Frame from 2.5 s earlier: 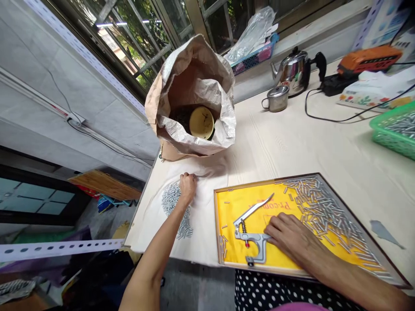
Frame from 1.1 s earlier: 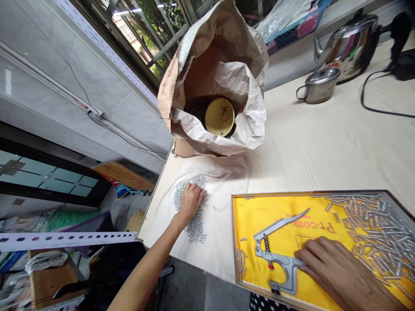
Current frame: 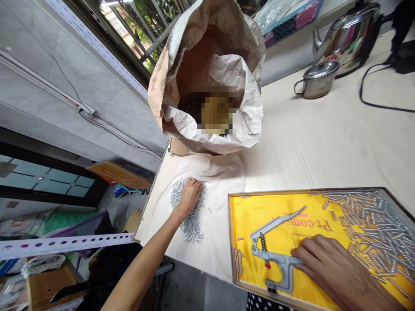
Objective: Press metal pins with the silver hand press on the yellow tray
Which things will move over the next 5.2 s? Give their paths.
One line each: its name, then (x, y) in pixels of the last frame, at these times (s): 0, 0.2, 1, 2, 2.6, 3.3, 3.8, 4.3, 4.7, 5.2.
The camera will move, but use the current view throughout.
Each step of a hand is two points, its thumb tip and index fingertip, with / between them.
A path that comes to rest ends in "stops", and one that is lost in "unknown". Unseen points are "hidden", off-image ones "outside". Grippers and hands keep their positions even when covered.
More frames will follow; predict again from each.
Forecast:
silver hand press: (276, 250) (276, 250) (273, 243) (276, 245) (273, 244) (276, 247) (277, 248) (279, 251) (281, 253) (295, 251)
small metal pin: hidden hidden (261, 255) (271, 268) (272, 272) (275, 276) (274, 275) (276, 277) (273, 276) hidden
left hand: (201, 186)/(203, 188) (202, 181)/(202, 184) (267, 261)/(257, 253) (279, 271)/(263, 276) (285, 277)/(268, 281) (287, 281)/(271, 283) (288, 281)/(271, 284) (292, 283)/(271, 283) (286, 279)/(270, 284) (304, 264)/(299, 231)
right hand: (297, 256)/(300, 260) (297, 254)/(300, 261) (292, 255)/(298, 253) (293, 257)/(295, 250) (299, 256)/(297, 255) (306, 258)/(302, 261) (288, 213)/(285, 215) (303, 257)/(287, 219) (308, 261)/(291, 227) (313, 270)/(304, 234)

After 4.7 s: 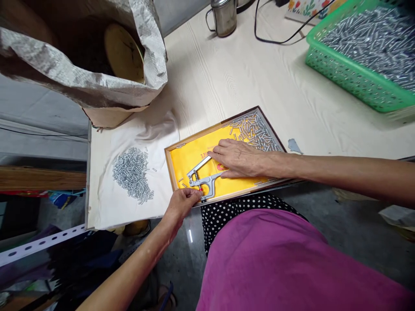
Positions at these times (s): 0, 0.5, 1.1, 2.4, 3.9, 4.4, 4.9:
silver hand press: (206, 178) (215, 173) (211, 170) (198, 178) (211, 174) (214, 172) (221, 170)
small metal pin: (201, 194) hidden hidden (180, 182) (207, 192) hidden hidden
left hand: (207, 191)/(201, 200) (219, 178)/(215, 159) (217, 179)/(215, 170) (180, 183)/(179, 183) (214, 189)/(205, 197) (219, 182)/(212, 166) (222, 175)/(219, 167)
right hand: (220, 175)/(210, 158) (223, 179)/(217, 159) (219, 173)/(219, 161) (216, 181)/(216, 185) (227, 177)/(214, 151) (225, 175)/(222, 159) (228, 166)/(229, 168)

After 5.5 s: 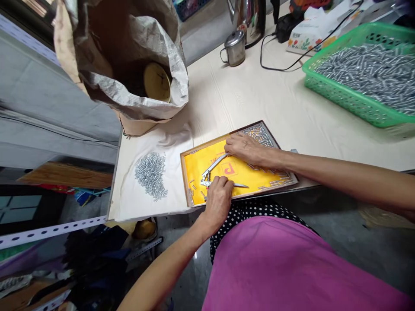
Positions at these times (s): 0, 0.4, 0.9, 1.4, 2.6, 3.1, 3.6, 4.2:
small metal pin: hidden hidden hidden hidden (201, 179) (208, 188) (209, 191) (211, 194)
left hand: (231, 186)/(233, 186) (197, 182)/(199, 180) (200, 195)/(204, 196) (159, 166)/(162, 166) (203, 180)/(200, 181) (213, 185)/(207, 192) (217, 188)/(210, 195) (213, 190)/(209, 196)
right hand: (227, 154)/(230, 155) (228, 184)/(230, 179) (230, 179)/(231, 181) (230, 182)/(234, 184) (230, 184)/(230, 181) (230, 183)/(230, 183) (230, 184)/(223, 170) (228, 180)/(224, 160)

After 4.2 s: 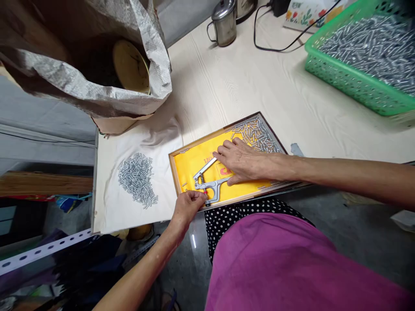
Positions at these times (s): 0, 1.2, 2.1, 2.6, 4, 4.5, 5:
silver hand press: (209, 181) (215, 170) (208, 184) (210, 182) stops
left hand: (208, 194)/(205, 200) (221, 180)/(218, 169) (147, 162)/(152, 164) (142, 165)/(148, 167) (211, 192)/(206, 199) stops
right hand: (225, 181)/(218, 159) (220, 166)/(218, 158) (227, 184)/(226, 185) (226, 183)/(226, 184) (229, 180)/(229, 184) (232, 181)/(228, 184) (227, 183)/(214, 158)

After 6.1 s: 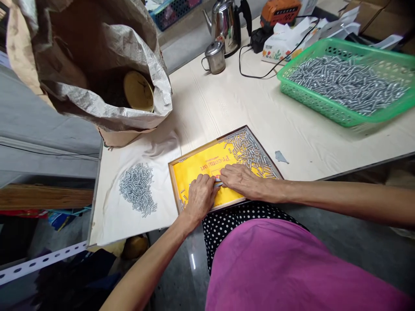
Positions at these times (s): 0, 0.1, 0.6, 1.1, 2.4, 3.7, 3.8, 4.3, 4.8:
silver hand press: (217, 183) (218, 183) (203, 182) (203, 193) (203, 193) (208, 183) stops
left hand: (217, 188)/(215, 182) (217, 187)/(215, 182) (219, 199)/(221, 199) (184, 168)/(187, 165) (147, 173)/(150, 175) (209, 195)/(206, 202) (210, 195)/(206, 203) (210, 197)/(207, 206) (208, 198)/(206, 209)
right hand: (224, 182)/(224, 183) (223, 182)/(224, 183) (216, 163)/(220, 165) (223, 199)/(221, 199) (221, 198)/(221, 198) (229, 183)/(223, 184) (229, 183)/(222, 184) (229, 183)/(223, 184) (226, 185)/(217, 168)

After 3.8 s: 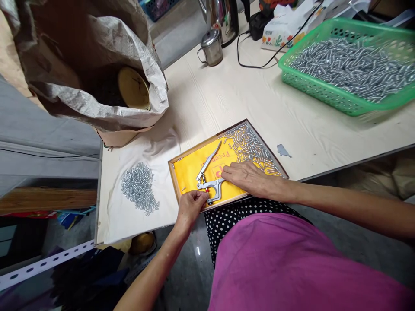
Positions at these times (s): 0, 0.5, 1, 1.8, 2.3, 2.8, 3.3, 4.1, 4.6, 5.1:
silver hand press: (210, 180) (211, 180) (211, 180) (212, 180) (221, 173) (211, 173) (206, 185) (206, 186) (221, 158) (208, 184)
small metal pin: hidden hidden hidden hidden hidden hidden hidden (157, 182) (174, 187) (194, 193)
left hand: (212, 192)/(208, 200) (212, 194)/(209, 203) (210, 195)/(208, 205) (212, 192)/(210, 192) (222, 181)/(219, 167) (221, 183)/(223, 178) (176, 184)/(179, 179) (158, 184)/(159, 185) (196, 189)/(194, 194) (199, 192)/(195, 197)
right hand: (230, 179)/(224, 180) (230, 179)/(224, 180) (227, 181)/(217, 164) (227, 180)/(221, 166) (228, 172)/(225, 168) (224, 174)/(224, 164) (219, 177)/(222, 175) (221, 189)/(224, 190) (240, 167)/(243, 172) (227, 182)/(227, 185)

